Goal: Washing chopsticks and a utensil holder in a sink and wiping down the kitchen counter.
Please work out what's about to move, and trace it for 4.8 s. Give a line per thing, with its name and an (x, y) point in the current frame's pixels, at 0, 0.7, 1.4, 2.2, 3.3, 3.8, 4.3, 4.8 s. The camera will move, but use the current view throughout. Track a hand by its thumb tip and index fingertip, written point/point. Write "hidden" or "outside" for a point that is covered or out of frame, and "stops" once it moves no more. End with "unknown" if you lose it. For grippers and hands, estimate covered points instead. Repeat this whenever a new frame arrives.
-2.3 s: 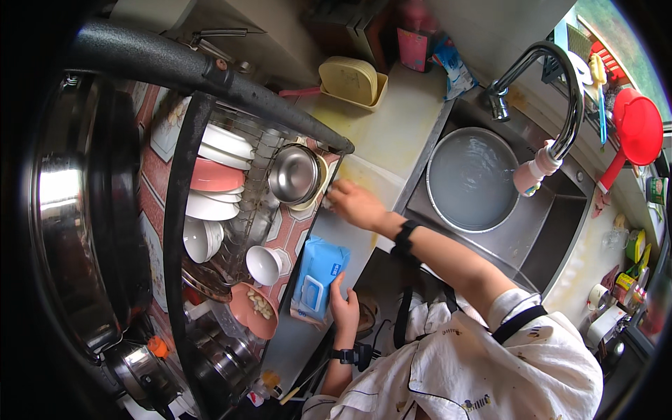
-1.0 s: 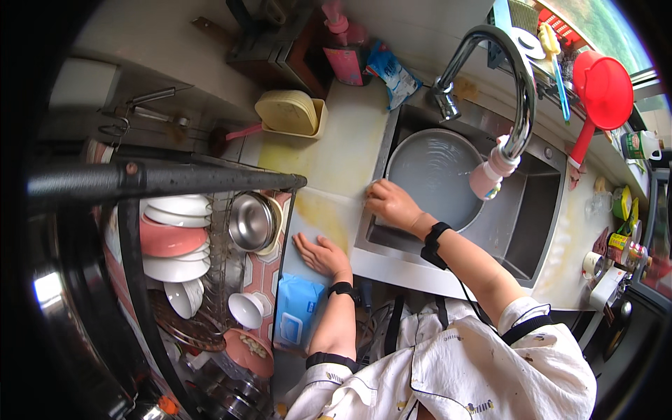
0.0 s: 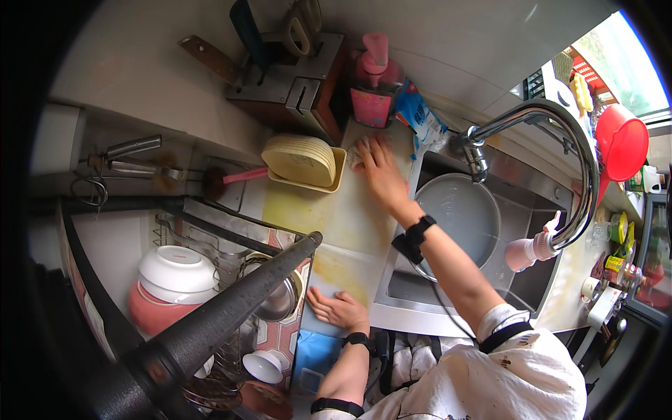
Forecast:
pink and white dishcloth: (359, 157) (372, 196) (330, 207) (399, 209) (313, 207) (254, 200) (275, 199) (237, 187)
stack of yellow plastic dishes: (303, 163) (303, 163) (306, 164) (379, 153) stops
right hand: (364, 157)/(362, 135) (393, 193)/(384, 172) (337, 208)/(331, 193) (397, 201)/(398, 183) (309, 207)/(305, 204) (266, 218)/(262, 216) (293, 212)/(290, 206) (246, 200)/(241, 197)

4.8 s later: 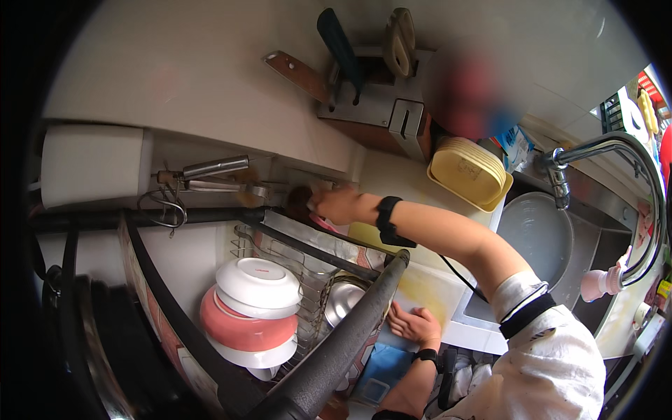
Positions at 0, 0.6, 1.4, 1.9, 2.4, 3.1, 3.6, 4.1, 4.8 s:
pink and white dishcloth: (318, 199) (320, 203) (365, 211) (488, 272) (519, 258) (522, 297) (546, 286) (557, 259) (560, 248)
left hand: (416, 309)/(394, 301) (415, 310)/(392, 302) (413, 308)/(391, 301) (408, 306)/(387, 299) (411, 303)/(392, 294) (518, 263)/(526, 263) (553, 290)/(552, 280) (525, 304)/(527, 288) (464, 316)/(465, 305)
right hand: (328, 214)/(322, 210) (337, 210)/(333, 204) (386, 231)/(378, 227) (511, 279)/(504, 278) (528, 253)/(527, 246) (524, 315)/(523, 296) (558, 267)/(547, 264) (564, 245)/(560, 240) (554, 244)/(555, 236)

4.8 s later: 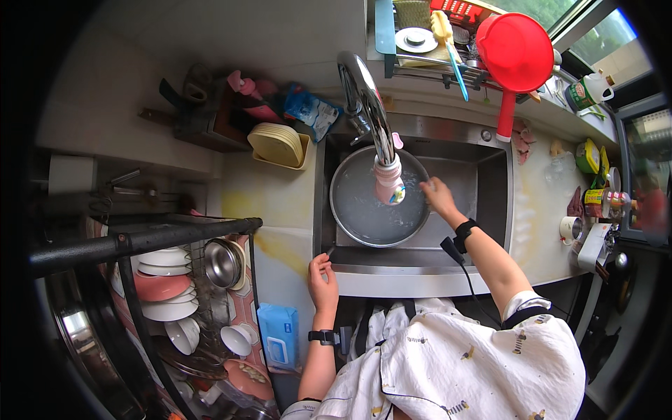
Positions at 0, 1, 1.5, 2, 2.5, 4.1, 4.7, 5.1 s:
pink and white dishcloth: (425, 189) (388, 231) (438, 233) (455, 211) (449, 215) (470, 127) (400, 145) (399, 128)
left hand: (329, 264)/(326, 254) (380, 225)/(379, 218) (433, 225)/(432, 220) (358, 238)/(357, 222) (323, 265)/(287, 242) (325, 272)/(284, 246) (307, 248)/(284, 243) (303, 251)/(281, 245)
right hand: (414, 187)/(417, 181) (386, 208)/(378, 206) (434, 211)/(422, 206) (459, 191)/(455, 195) (449, 200)/(446, 211) (489, 144)/(486, 129) (421, 138)/(421, 122) (407, 129)/(396, 118)

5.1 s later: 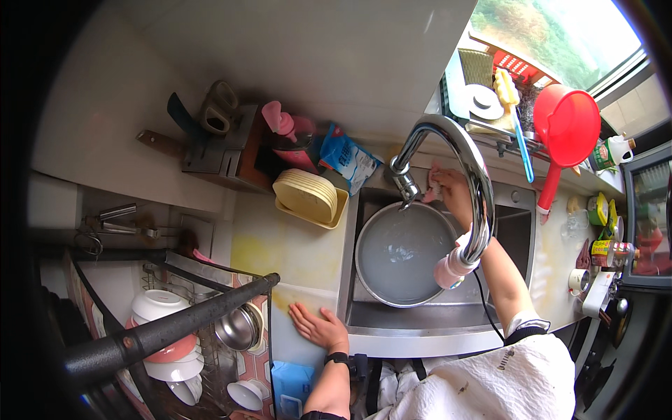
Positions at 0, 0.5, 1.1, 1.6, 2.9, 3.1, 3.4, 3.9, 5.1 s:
pink and white dishcloth: (433, 186) (454, 166) (480, 186) (475, 182) (254, 218) (258, 223) (253, 223) (271, 218) (181, 236)
slim metal utensil: hidden hidden hidden hidden (209, 244) (218, 257) (221, 251) (227, 241) (119, 262)
right hand: (441, 187)/(432, 174) (459, 178)/(455, 163) (460, 184)/(460, 168) (486, 183)/(485, 169) (227, 246)/(211, 244) (226, 250)/(220, 250) (215, 250)/(207, 248) (261, 244)/(242, 235) (139, 278)/(128, 273)

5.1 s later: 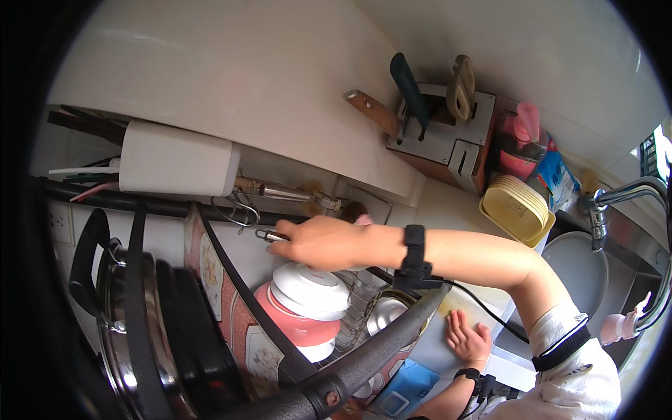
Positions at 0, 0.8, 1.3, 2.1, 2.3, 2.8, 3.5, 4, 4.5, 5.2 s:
pink and white dishcloth: (363, 222) (355, 232) (450, 210) (448, 214) (453, 226) (505, 251) (455, 237) (409, 224) (396, 230) (375, 238)
brown pot brush with pink handle: (355, 213) (355, 213) (355, 213) (382, 220) (383, 219) (430, 242) (374, 229) (330, 226) (262, 225) (273, 236)
metal wire utensil stand: (278, 205) (278, 205) (278, 205) (278, 205) (278, 205) (278, 205) (278, 205) (278, 205) (278, 205) (239, 202)
slim metal utensil: (272, 236) (258, 229) (275, 226) (275, 226) (275, 226) (275, 226) (275, 226) (275, 226) (290, 236) (313, 249)
right hand: (297, 258)/(282, 250) (285, 249)/(272, 240) (390, 230)/(378, 227) (403, 230)/(395, 217) (404, 234)/(397, 213) (440, 245)/(444, 236) (378, 239)/(383, 236) (343, 226)/(339, 204) (275, 209)/(253, 180) (281, 221)/(263, 204)

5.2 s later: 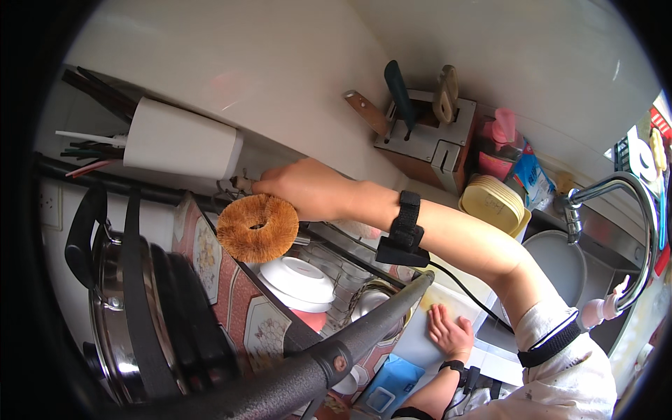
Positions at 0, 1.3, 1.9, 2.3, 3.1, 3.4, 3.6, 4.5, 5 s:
pink and white dishcloth: (362, 228) (478, 269) (551, 348) outside (477, 392) (539, 400) outside outside (452, 413)
brown pot brush with pink handle: (262, 225) (406, 227) (579, 322) outside (497, 374) (549, 398) outside outside outside
metal wire utensil stand: (233, 189) (346, 245) (472, 289) (435, 349) (414, 335) (418, 333) (418, 327) (416, 358) (420, 354)
left hand: (459, 314)/(440, 303) (458, 313)/(438, 302) (449, 326)/(426, 310) (433, 370)/(424, 347) (356, 376)/(361, 365) (370, 374)/(374, 364) (380, 375)/(370, 366) (376, 413)/(338, 397) (371, 407)/(348, 395)
right hand: (273, 209)/(257, 192) (401, 242)/(385, 200) (520, 329)/(512, 301) outside/(466, 413) (464, 371)/(458, 347) (515, 382)/(516, 375) outside outside outside/(412, 415)

